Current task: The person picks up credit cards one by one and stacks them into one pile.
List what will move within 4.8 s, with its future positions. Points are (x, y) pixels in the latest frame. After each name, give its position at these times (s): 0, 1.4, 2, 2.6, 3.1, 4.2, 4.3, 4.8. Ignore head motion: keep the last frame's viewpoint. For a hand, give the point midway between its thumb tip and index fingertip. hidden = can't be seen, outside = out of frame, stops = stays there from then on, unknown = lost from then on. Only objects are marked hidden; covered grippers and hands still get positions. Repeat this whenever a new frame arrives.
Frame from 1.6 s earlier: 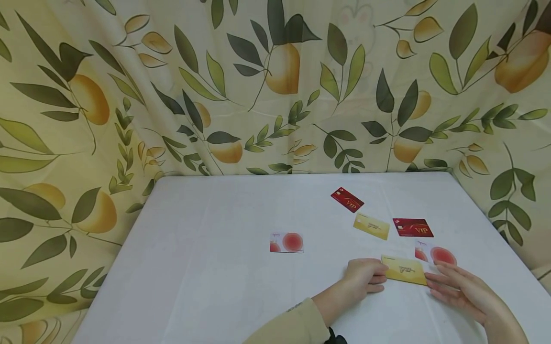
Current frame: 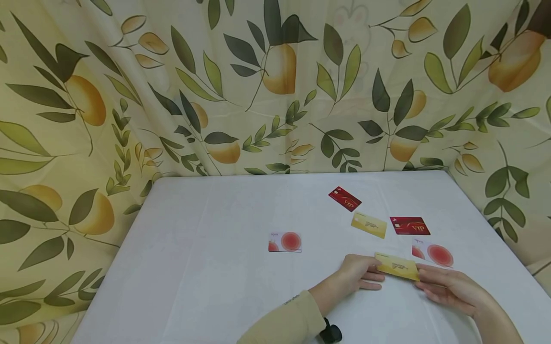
yellow credit card: (397, 267) (349, 233) (317, 230) (292, 232) (283, 237) stops
left hand: (389, 263) (343, 232) (312, 230) (289, 235) (281, 238) stops
right hand: (428, 267) (378, 232) (345, 228) (319, 230) (309, 236) stops

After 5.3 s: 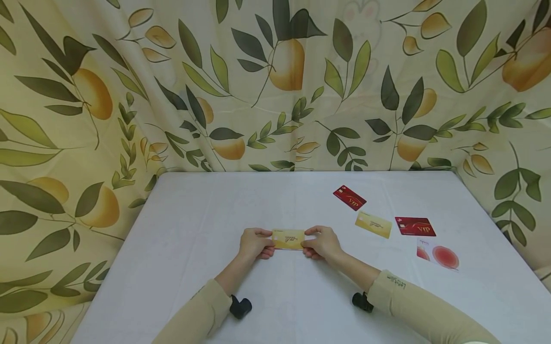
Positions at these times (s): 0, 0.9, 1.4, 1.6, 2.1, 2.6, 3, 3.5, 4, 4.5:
left hand: (283, 239) (298, 229) (333, 222) (343, 220) (359, 216) (366, 216) (367, 213) (367, 209) (365, 212) (366, 217)
right hand: (312, 238) (345, 223) (379, 219) (389, 219) (409, 219) (410, 224) (408, 221) (408, 221) (406, 222) (404, 224)

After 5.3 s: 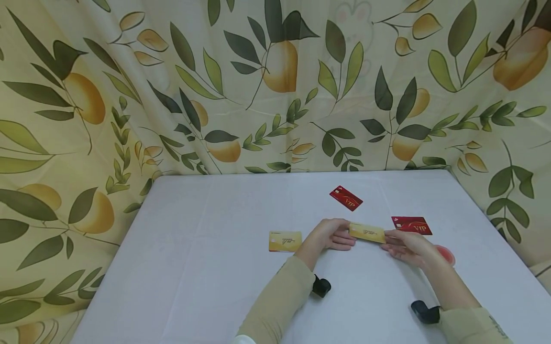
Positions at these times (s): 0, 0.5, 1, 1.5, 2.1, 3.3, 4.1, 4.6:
yellow credit card: (367, 232) (362, 226) (350, 221) (330, 221) (308, 228) (283, 239) stops
left hand: (360, 225) (354, 221) (343, 219) (323, 219) (303, 227) (280, 239) stops
right hand: (394, 230) (388, 225) (377, 219) (358, 219) (335, 228) (308, 237) stops

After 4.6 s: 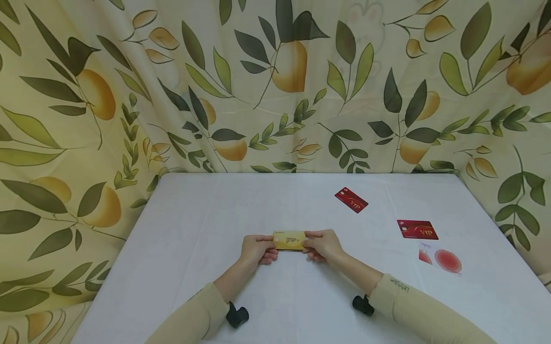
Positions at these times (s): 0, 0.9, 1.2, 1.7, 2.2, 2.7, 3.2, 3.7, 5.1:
left hand: (286, 241) (285, 242) (284, 240) (287, 227) (315, 201) (332, 189) (342, 185) stops
right hand: (313, 237) (314, 238) (315, 236) (338, 222) (365, 208) (380, 206) (386, 205) (387, 201) (386, 200)

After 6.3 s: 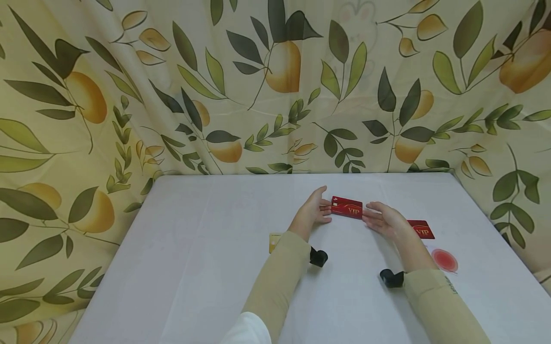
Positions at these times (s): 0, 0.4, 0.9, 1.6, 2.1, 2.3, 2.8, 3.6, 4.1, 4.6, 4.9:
red VIP card: (347, 207) (346, 207) (344, 206) (337, 206) (329, 210) (324, 213) (311, 221) (288, 236) (284, 242) stops
left hand: (339, 196) (338, 197) (336, 199) (332, 204) (324, 211) (319, 213) (306, 221) (284, 237) (282, 242) stops
right hand: (380, 202) (377, 202) (373, 203) (365, 205) (356, 210) (351, 212) (337, 220) (312, 236) (308, 241) stops

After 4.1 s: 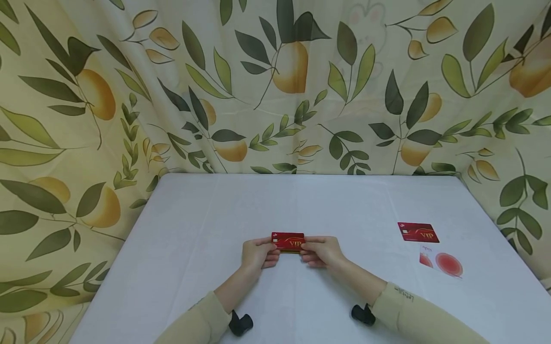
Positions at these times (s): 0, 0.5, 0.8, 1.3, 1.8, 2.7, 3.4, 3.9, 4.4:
left hand: (285, 242) (286, 242) (286, 243) (285, 243) (284, 241) (321, 233) (381, 238) (410, 239) (426, 240)
right hand: (312, 241) (312, 242) (313, 244) (313, 243) (314, 242) (379, 239) (449, 245) (480, 252) unknown

